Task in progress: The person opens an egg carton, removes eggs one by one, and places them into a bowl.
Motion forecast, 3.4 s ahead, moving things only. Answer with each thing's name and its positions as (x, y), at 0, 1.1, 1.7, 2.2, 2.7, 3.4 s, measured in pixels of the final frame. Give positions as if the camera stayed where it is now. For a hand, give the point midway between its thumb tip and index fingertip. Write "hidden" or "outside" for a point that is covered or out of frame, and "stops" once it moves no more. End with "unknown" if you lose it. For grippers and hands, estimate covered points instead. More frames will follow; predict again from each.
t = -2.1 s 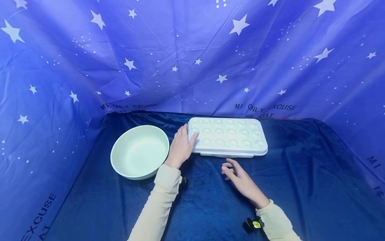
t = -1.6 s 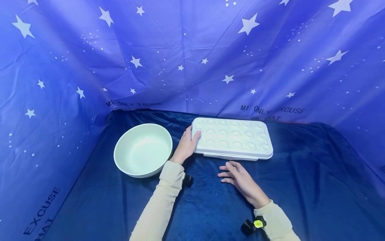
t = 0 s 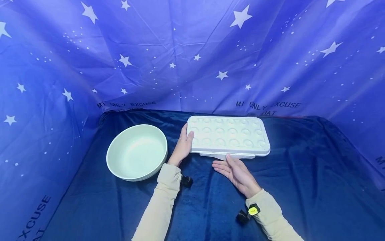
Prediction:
white plastic egg carton lid: (228, 134) (228, 134) (228, 132) (229, 129) (230, 120) (229, 103)
right hand: (229, 158) (229, 157) (230, 155) (232, 149) (235, 128) (236, 102)

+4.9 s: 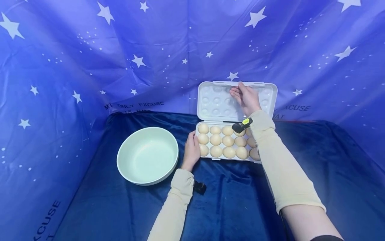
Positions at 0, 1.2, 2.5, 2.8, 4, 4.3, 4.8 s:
light brown egg: (203, 151) (203, 151) (203, 150) (203, 149) (205, 146) (204, 144) (197, 143)
left hand: (201, 134) (200, 133) (144, 135) (135, 138) (126, 153) stops
right hand: (243, 84) (223, 132) (209, 149) (206, 149) (206, 145) (206, 144) (199, 141)

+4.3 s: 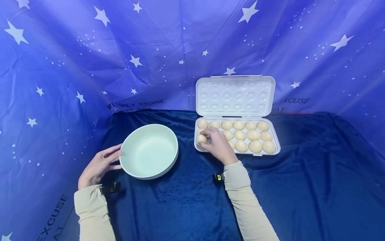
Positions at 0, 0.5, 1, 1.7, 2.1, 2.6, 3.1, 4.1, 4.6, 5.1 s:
light brown egg: (202, 139) (193, 138) (164, 142) (162, 148) (161, 149) (154, 145) stops
light brown egg: (202, 134) (202, 134) (202, 134) (202, 134) (202, 134) (202, 134) (201, 133) (196, 127) (175, 134) (162, 146)
right hand: (204, 139) (196, 137) (167, 143) (166, 150) (164, 150) (178, 136) (203, 130) (198, 127) (176, 134) (165, 148)

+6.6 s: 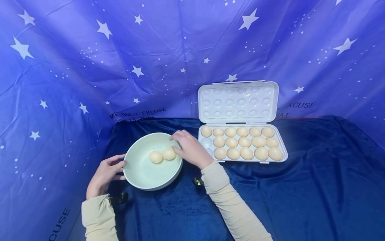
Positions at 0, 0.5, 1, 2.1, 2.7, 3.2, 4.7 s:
light brown egg: (206, 132) (205, 132) (204, 131) (204, 131) (204, 128) (188, 134) (171, 158)
right hand: (175, 143) (199, 130) (207, 128) (208, 133) (206, 128) (190, 133) (172, 156)

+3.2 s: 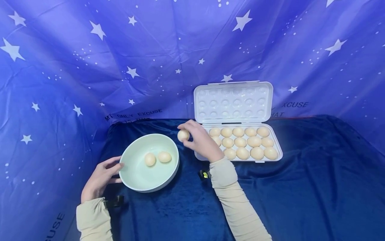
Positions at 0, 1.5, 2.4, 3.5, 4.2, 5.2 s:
light brown egg: (183, 135) (167, 159) (160, 166) (152, 167) stops
light brown egg: (216, 154) (216, 154) (216, 154) hidden (215, 153) (186, 152)
right hand: (186, 134) (168, 158) (170, 159) (215, 149) (221, 154) (188, 154)

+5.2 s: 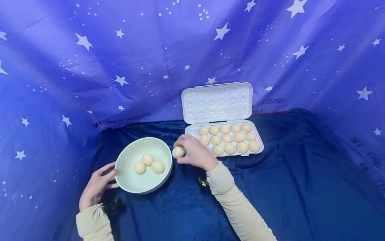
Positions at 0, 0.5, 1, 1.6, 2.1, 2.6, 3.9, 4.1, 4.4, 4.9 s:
light brown egg: (179, 152) (161, 159) (158, 166) (161, 166) (160, 161) stops
light brown egg: (204, 140) (204, 140) (204, 140) (204, 140) (204, 140) (203, 140) (198, 137) (194, 138) (185, 142) (176, 149)
right hand: (181, 154) (165, 162) (163, 168) (163, 165) (188, 148) (204, 139) (201, 139) (196, 140) (187, 145) (177, 151)

